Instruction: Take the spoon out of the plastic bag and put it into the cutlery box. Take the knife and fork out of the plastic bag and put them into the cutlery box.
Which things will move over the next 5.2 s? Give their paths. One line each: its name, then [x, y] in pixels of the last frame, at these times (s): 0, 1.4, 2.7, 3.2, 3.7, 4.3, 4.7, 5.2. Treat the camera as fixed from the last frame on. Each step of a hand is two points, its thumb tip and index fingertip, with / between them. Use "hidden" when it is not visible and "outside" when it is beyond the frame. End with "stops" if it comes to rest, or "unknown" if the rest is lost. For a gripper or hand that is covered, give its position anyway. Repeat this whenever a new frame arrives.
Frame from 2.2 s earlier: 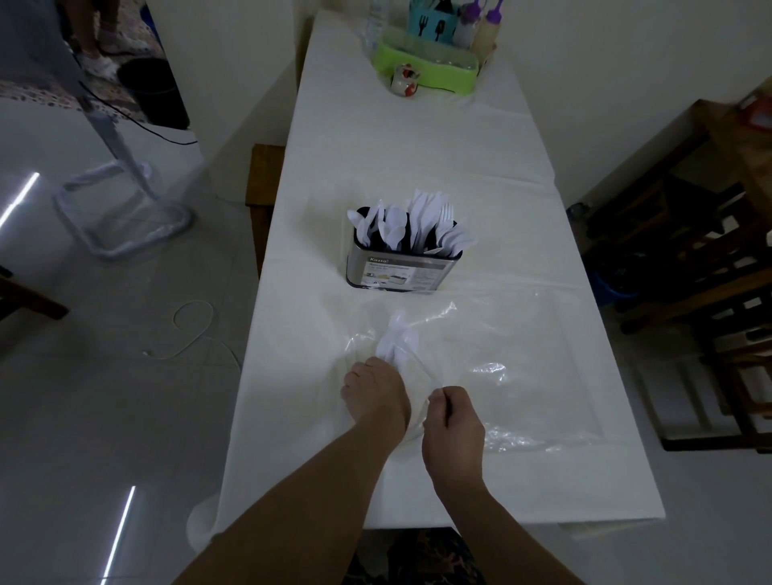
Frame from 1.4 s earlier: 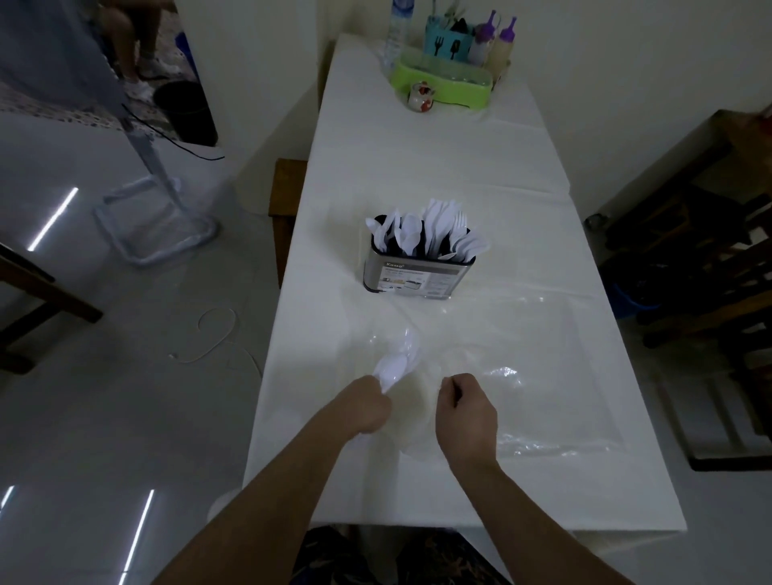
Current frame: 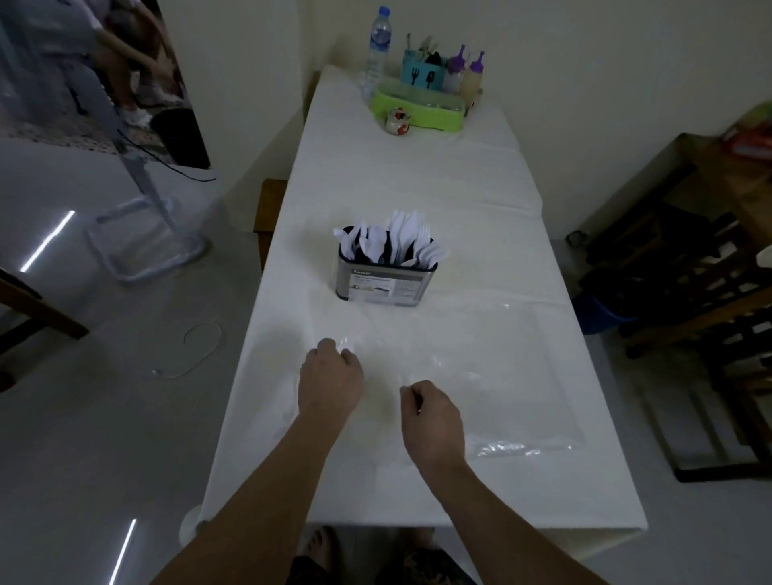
clear plastic bag: [464, 380] [460, 405] [510, 265] [497, 277] [503, 273] stops
bunch of white plastic spoons: [345, 350] [338, 382] [338, 382] [338, 382] [338, 382] [338, 382] [322, 386] [335, 389]
left hand: [346, 348]/[329, 345] [382, 325]/[376, 325] [457, 297]/[464, 291] [463, 307]/[448, 304] [444, 322]/[426, 305] [290, 397]/[275, 390] [301, 415]/[294, 420] [319, 412]/[312, 425]
right hand: [407, 386]/[406, 404] [482, 449]/[492, 438] [581, 257]/[593, 251] [532, 299]/[537, 290] [479, 324]/[485, 303] [366, 413]/[376, 397] [326, 420]/[338, 443] [356, 427]/[349, 442]

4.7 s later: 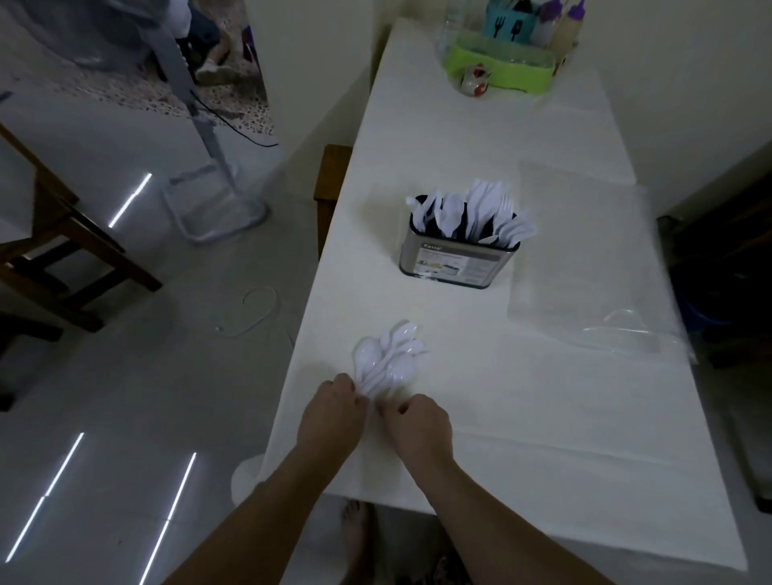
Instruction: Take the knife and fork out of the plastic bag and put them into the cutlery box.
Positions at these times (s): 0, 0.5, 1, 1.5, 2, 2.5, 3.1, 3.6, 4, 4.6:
bunch of white plastic spoons: [384, 364] [397, 369] [402, 364] [375, 351] [374, 357] [382, 360] [380, 353] [389, 343] [403, 349] [398, 349]
left hand: [361, 391]/[353, 396] [379, 390]/[371, 403] [394, 371]/[392, 386] [359, 345]/[366, 355] [362, 361]/[368, 378] [381, 373]/[383, 392] [383, 363]/[382, 384] [400, 347]/[398, 364] [413, 361]/[417, 368] [403, 357]/[407, 368]
right hand: [386, 400]/[397, 425] [417, 411]/[409, 426] [421, 405]/[412, 419] [393, 379]/[401, 415] [400, 388]/[402, 405] [402, 387]/[405, 408] [403, 389]/[407, 401] [398, 371]/[396, 379] [416, 379]/[406, 390] [460, 386]/[449, 391]

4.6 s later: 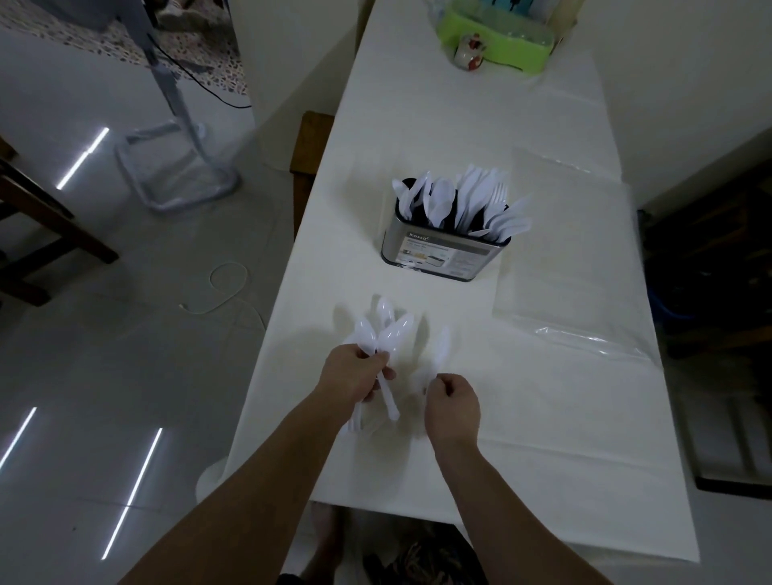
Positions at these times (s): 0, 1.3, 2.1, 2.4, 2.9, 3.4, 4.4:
bunch of white plastic spoons: [376, 345] [359, 347] [360, 342] [348, 335] [349, 338] [361, 336] [311, 348]
white plastic knife: [439, 359] [429, 377] stops
left hand: [381, 355]/[386, 366] [364, 361]/[367, 379] [366, 335]/[375, 360] [355, 338]/[366, 354] [360, 352]/[369, 368] [362, 358]/[376, 371] [318, 358]/[334, 365]
right hand: [440, 385]/[428, 390] [405, 396]/[400, 416] [369, 406]/[356, 426] [386, 392]/[380, 420] [405, 387]/[400, 398] [377, 360]/[376, 361] [402, 378]/[402, 377]

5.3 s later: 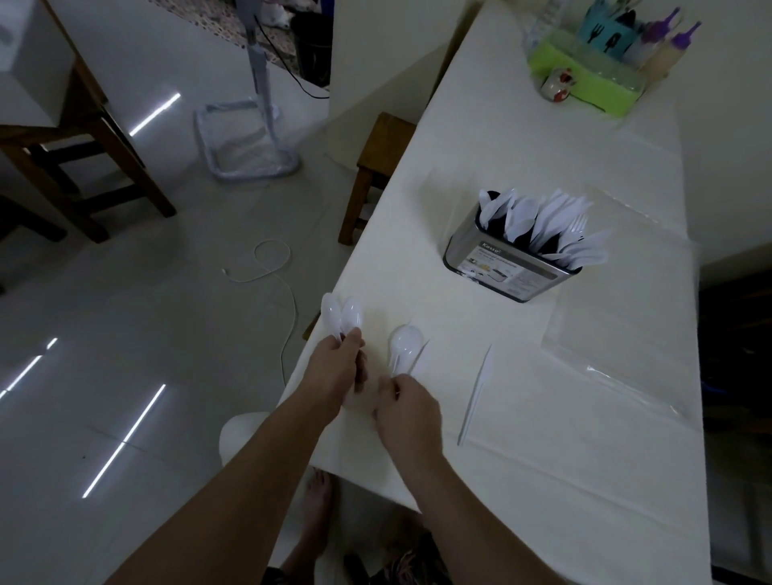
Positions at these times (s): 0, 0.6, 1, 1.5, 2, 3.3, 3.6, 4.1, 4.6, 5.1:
bunch of white plastic spoons: [343, 323] [342, 327] [349, 331] [389, 339] [417, 335] [500, 307] [497, 309] [543, 250] [552, 214] [522, 224]
second bunch of white plastic spoons: hidden hidden hidden hidden hidden [486, 296] [494, 283] [467, 264] [445, 269] [424, 272]
left hand: [355, 332]/[366, 349] [352, 335]/[363, 353] [357, 339]/[369, 355] [384, 338]/[398, 360] [434, 347]/[436, 380] [498, 312]/[495, 340] [505, 294]/[507, 333] [476, 265]/[489, 287] [453, 273]/[471, 292] [430, 276]/[449, 293]
right hand: [388, 376]/[379, 390] [385, 377]/[400, 388] [411, 381]/[408, 399] [402, 375]/[390, 391] [441, 356]/[446, 374] [519, 306]/[513, 289] [524, 292]/[520, 286] [588, 223]/[577, 215] [591, 190]/[578, 187] [541, 216]/[540, 208]

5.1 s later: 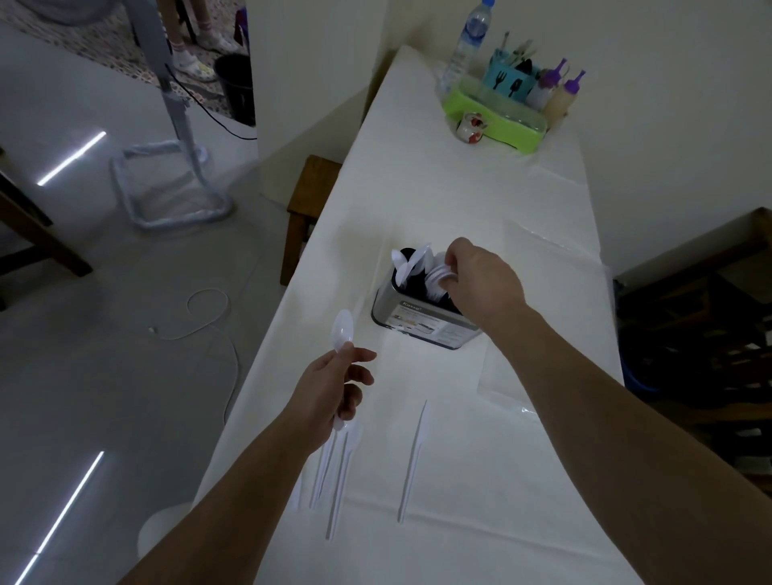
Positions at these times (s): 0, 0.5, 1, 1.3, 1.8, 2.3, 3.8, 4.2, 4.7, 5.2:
second bunch of white plastic spoons: [343, 343] [324, 351] [326, 385] [345, 408] [367, 452] [383, 441] [411, 446] [428, 447] [418, 455] [442, 389]
left hand: [348, 347]/[371, 361] [321, 368]/[352, 374] [325, 393]/[344, 402] [292, 416]/[299, 433] [307, 438]/[299, 445] [338, 434]/[353, 431] [393, 439]/[407, 465] [429, 466]/[429, 475] [433, 452]/[414, 503] [463, 386]/[440, 426]
right hand: [454, 273]/[453, 265] [441, 287]/[455, 260] [342, 367]/[349, 350] [356, 382]/[349, 392] [378, 421]/[375, 417] [405, 414]/[403, 414] [429, 419]/[423, 414] [437, 432]/[430, 408] [425, 429]/[430, 432] [455, 363]/[452, 365]

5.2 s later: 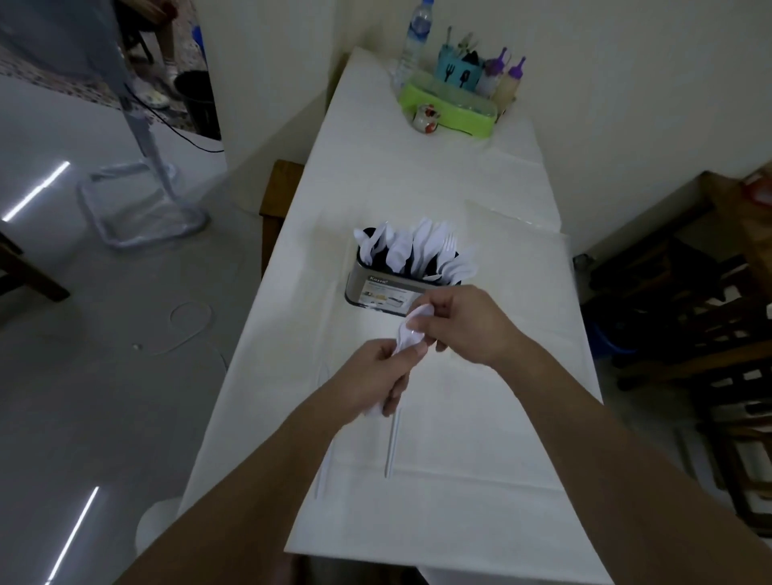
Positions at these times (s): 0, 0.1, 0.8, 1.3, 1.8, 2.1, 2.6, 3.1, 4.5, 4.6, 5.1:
second bunch of white plastic spoons: [405, 341] [411, 308] [416, 246] [420, 232] [399, 252] stops
white plastic knife: [394, 434] [394, 434] [394, 434] [394, 434] [394, 434] [394, 434] [394, 434] [400, 405] [378, 378] [381, 375] [417, 362]
pair of white plastic knives: [323, 452] [323, 452] [323, 452] [323, 452] [323, 452] [323, 452] [323, 452] [329, 422] [385, 374] [388, 372] [430, 371]
left hand: [423, 337]/[407, 374] [408, 307]/[409, 339] [379, 306]/[380, 262] [377, 306]/[381, 259] [369, 305]/[380, 263] [346, 308]/[358, 276] [320, 382]/[316, 366] [315, 429]/[303, 432] [376, 411]/[382, 421] [375, 403]/[384, 417] [398, 396]/[407, 407]
right hand: [415, 318]/[412, 319] [425, 285]/[419, 288] [433, 216]/[425, 219] [435, 201]/[430, 206] [406, 250]/[411, 244] [406, 261]/[416, 244] [394, 333]/[402, 322] [391, 431]/[402, 431] [378, 427]/[380, 420] [379, 420]/[382, 412] [425, 352]/[443, 323]

